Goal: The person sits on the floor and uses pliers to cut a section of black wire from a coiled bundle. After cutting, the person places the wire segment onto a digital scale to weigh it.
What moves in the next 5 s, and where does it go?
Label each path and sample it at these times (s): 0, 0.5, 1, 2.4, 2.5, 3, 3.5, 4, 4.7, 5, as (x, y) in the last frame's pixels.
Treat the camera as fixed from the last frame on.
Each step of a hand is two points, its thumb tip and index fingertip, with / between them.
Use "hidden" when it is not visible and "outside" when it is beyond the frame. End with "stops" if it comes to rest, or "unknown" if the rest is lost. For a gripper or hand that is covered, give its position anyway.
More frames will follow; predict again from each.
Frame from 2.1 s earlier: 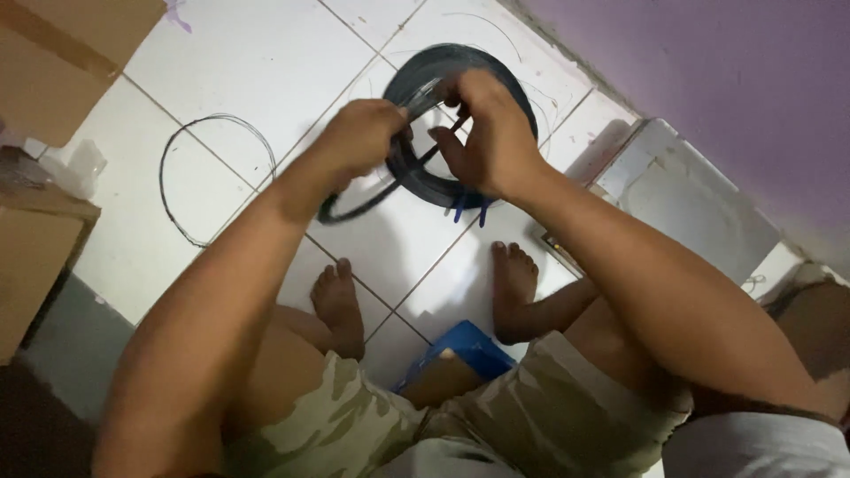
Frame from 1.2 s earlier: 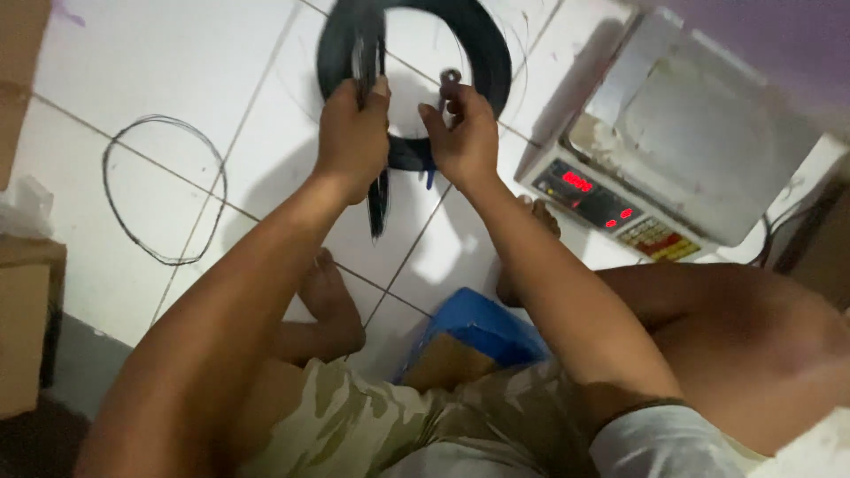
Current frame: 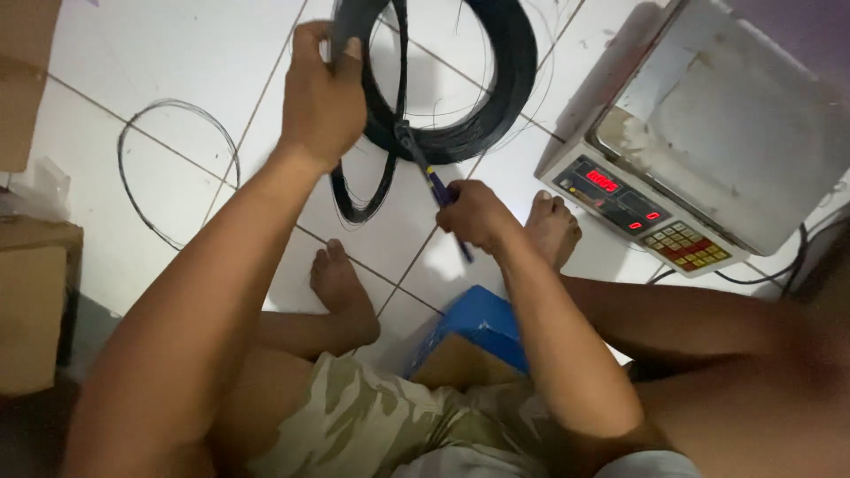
thin black wire coil: (368, 93) (353, 109) (355, 112) (313, 105) (318, 108) (346, 138) (317, 161) (361, 192) (373, 167) (368, 151)
blue-handled pliers: (433, 183) (375, 168) (373, 172) (433, 136) (432, 139) (432, 165) stops
left hand: (351, 41)/(346, 36) (323, 63)/(329, 73) (331, 76)/(337, 86) (338, 76)/(346, 78) (336, 75)/(347, 80) (349, 99)/(375, 107) (361, 125)/(374, 102) (375, 165)/(373, 112) (366, 157)/(382, 110) (347, 113)/(354, 123)
right hand: (443, 222)/(440, 214) (389, 238)/(376, 205) (370, 258)/(376, 218) (425, 169)/(443, 151) (424, 160)/(443, 143) (379, 144)/(375, 112) (362, 155)/(351, 137) (402, 59)/(411, 76) (423, 95)/(451, 140) (486, 27)/(491, 70)

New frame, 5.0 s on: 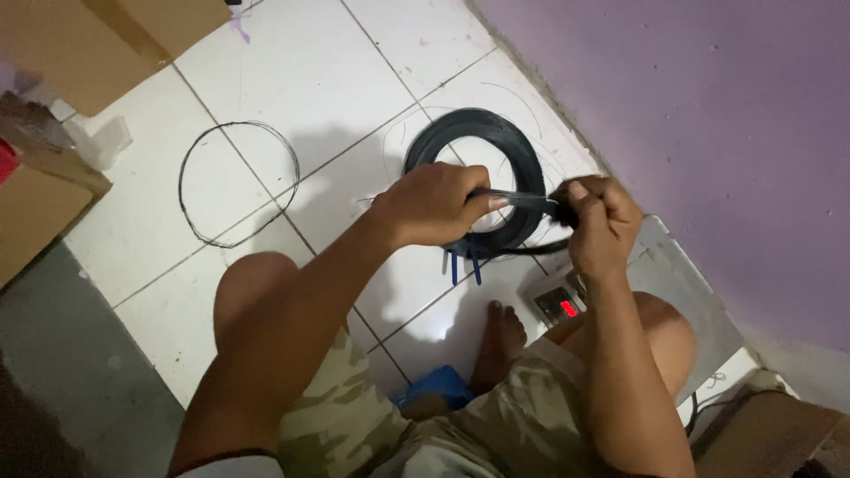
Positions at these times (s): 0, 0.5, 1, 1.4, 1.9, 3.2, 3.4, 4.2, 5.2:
thin black wire coil: (481, 222) (470, 219) (475, 213) (473, 225) (477, 224) (485, 224) (479, 223) (501, 237) (485, 219)
left hand: (495, 197)/(482, 203) (506, 226)/(524, 208) (509, 195)/(521, 196) (506, 199)/(516, 205) (488, 224)/(502, 206) (515, 204)/(532, 200) (509, 200)/(513, 208) (519, 226)/(529, 201) (500, 219)/(524, 219)
right hand: (576, 187)/(569, 208) (535, 191)/(529, 201) (554, 179)/(554, 177) (553, 201)/(548, 179) (509, 216)/(512, 198) (550, 202)/(544, 202) (541, 247)/(525, 233) (541, 199)/(554, 193) (515, 212)/(535, 204)

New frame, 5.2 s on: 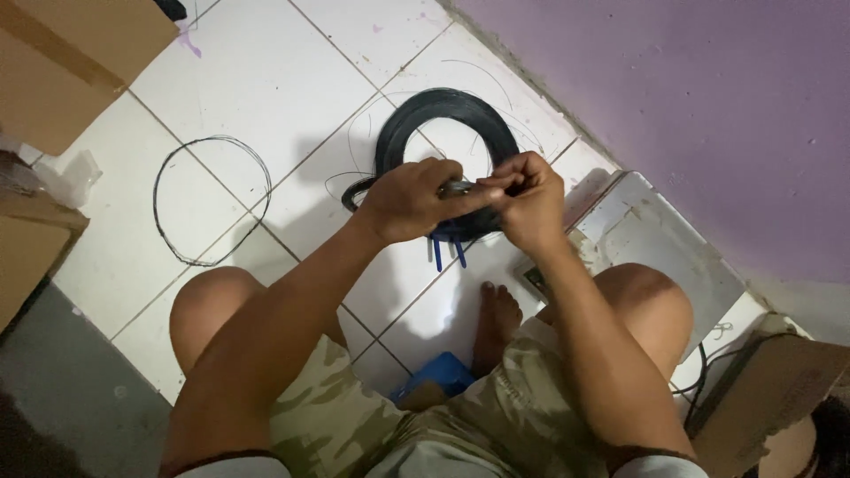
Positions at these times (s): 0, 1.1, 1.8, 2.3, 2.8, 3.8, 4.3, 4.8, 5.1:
thin black wire coil: (445, 199) (450, 201) (456, 196) (452, 197) (453, 192) (452, 193) (418, 195) (412, 205) (418, 201)
left hand: (460, 197)/(482, 194) (445, 206)/(464, 185) (453, 200)/(463, 185) (455, 186)/(456, 184) (450, 195)/(460, 186) (449, 186)/(441, 183) (433, 182)/(421, 176) (435, 210)/(427, 190) (421, 174)/(390, 177)
right hand: (476, 188)/(495, 176) (457, 201)/(463, 197) (469, 199)/(473, 177) (467, 192)/(464, 185) (471, 188)/(469, 182) (463, 198)/(463, 173) (436, 182)/(445, 168) (444, 204)/(447, 179) (468, 201)/(472, 181)

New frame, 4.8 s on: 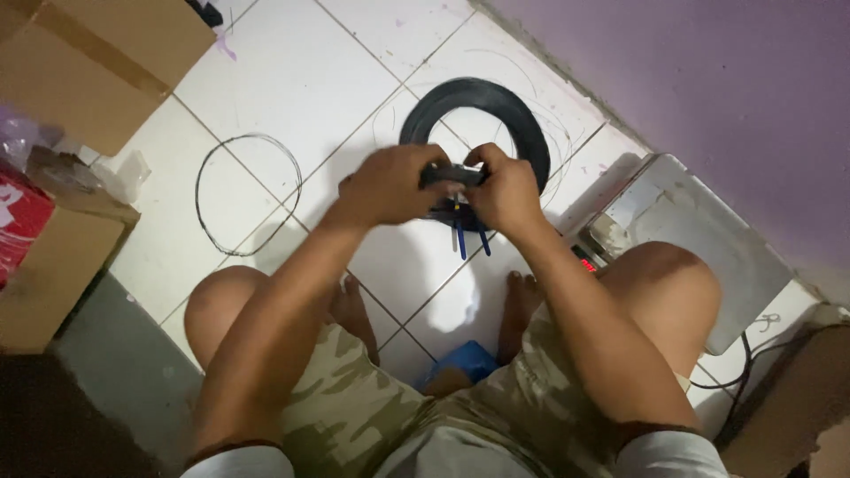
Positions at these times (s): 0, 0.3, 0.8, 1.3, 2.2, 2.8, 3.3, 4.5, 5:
thin black wire coil: (433, 190) (439, 185) (468, 196) (472, 200) (722, 236) (686, 252) (709, 251) (693, 250) (691, 249)
left hand: (455, 192)/(447, 173) (441, 156)/(411, 161) (483, 178)/(460, 204) (473, 185)/(468, 200) (633, 300)/(646, 304) (610, 327)/(618, 316) (643, 289)/(652, 274) (612, 318)/(640, 304) (606, 320)/(645, 297)
right hand: (465, 189)/(469, 165) (489, 185)/(493, 164) (487, 203)/(505, 194) (492, 197)/(487, 193) (690, 328)/(679, 322) (658, 334)/(654, 330) (647, 322)/(675, 307) (622, 323)/(650, 297) (622, 324)/(649, 299)

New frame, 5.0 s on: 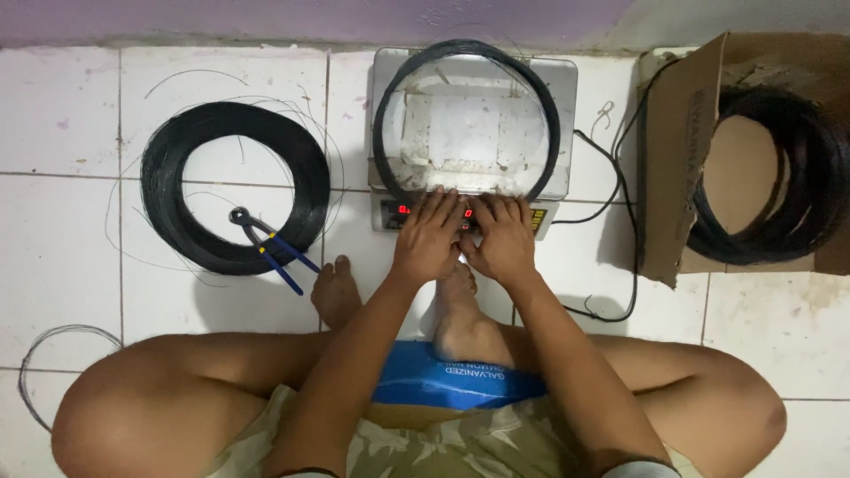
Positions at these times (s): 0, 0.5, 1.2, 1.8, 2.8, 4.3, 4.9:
thin black wire coil: (466, 125) (463, 129) (461, 139) (475, 151) (468, 127) (434, 172) (414, 168)
left hand: (454, 244)/(465, 200) (454, 241)/(464, 199) (450, 237)/(454, 228) (439, 236)/(437, 219) (473, 169)/(466, 147) (473, 178)/(472, 101) (471, 155)/(465, 144)
right hand: (467, 238)/(469, 199) (464, 239)/(470, 200) (467, 248)/(470, 231) (494, 236)/(492, 235) (470, 222)/(467, 220) (482, 138)/(492, 96) (489, 156)/(491, 144)

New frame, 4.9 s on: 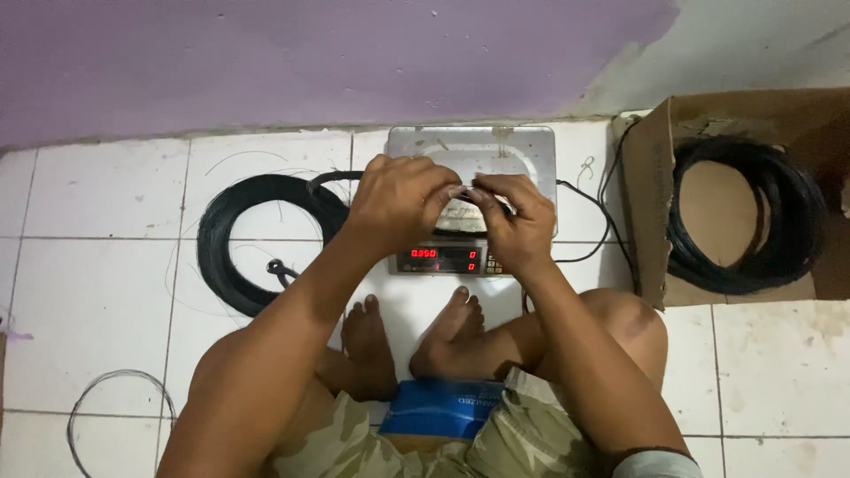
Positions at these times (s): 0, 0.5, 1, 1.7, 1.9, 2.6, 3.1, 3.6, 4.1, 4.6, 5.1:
thin black wire coil: (418, 202) (392, 210) (385, 210) (390, 206) (388, 210) (390, 213) (385, 212) (379, 213) (391, 200) (523, 224) (706, 197)
left hand: (460, 189)/(456, 183) (401, 178)/(407, 169) (412, 217)/(414, 190) (415, 200)/(400, 198) (432, 219)/(422, 184) (415, 219)/(425, 196) (402, 214)/(416, 206) (406, 215)/(409, 204) (417, 195)/(414, 179) (519, 221)/(514, 240) (661, 269)/(671, 263)
right hand: (475, 191)/(475, 181) (429, 212)/(441, 180) (441, 206)/(434, 197) (430, 204)/(429, 197) (432, 207)/(435, 207) (440, 203)/(439, 200) (436, 209)/(425, 193) (428, 216)/(420, 208) (435, 196)/(423, 188) (556, 227)/(543, 221) (709, 282)/(699, 279)

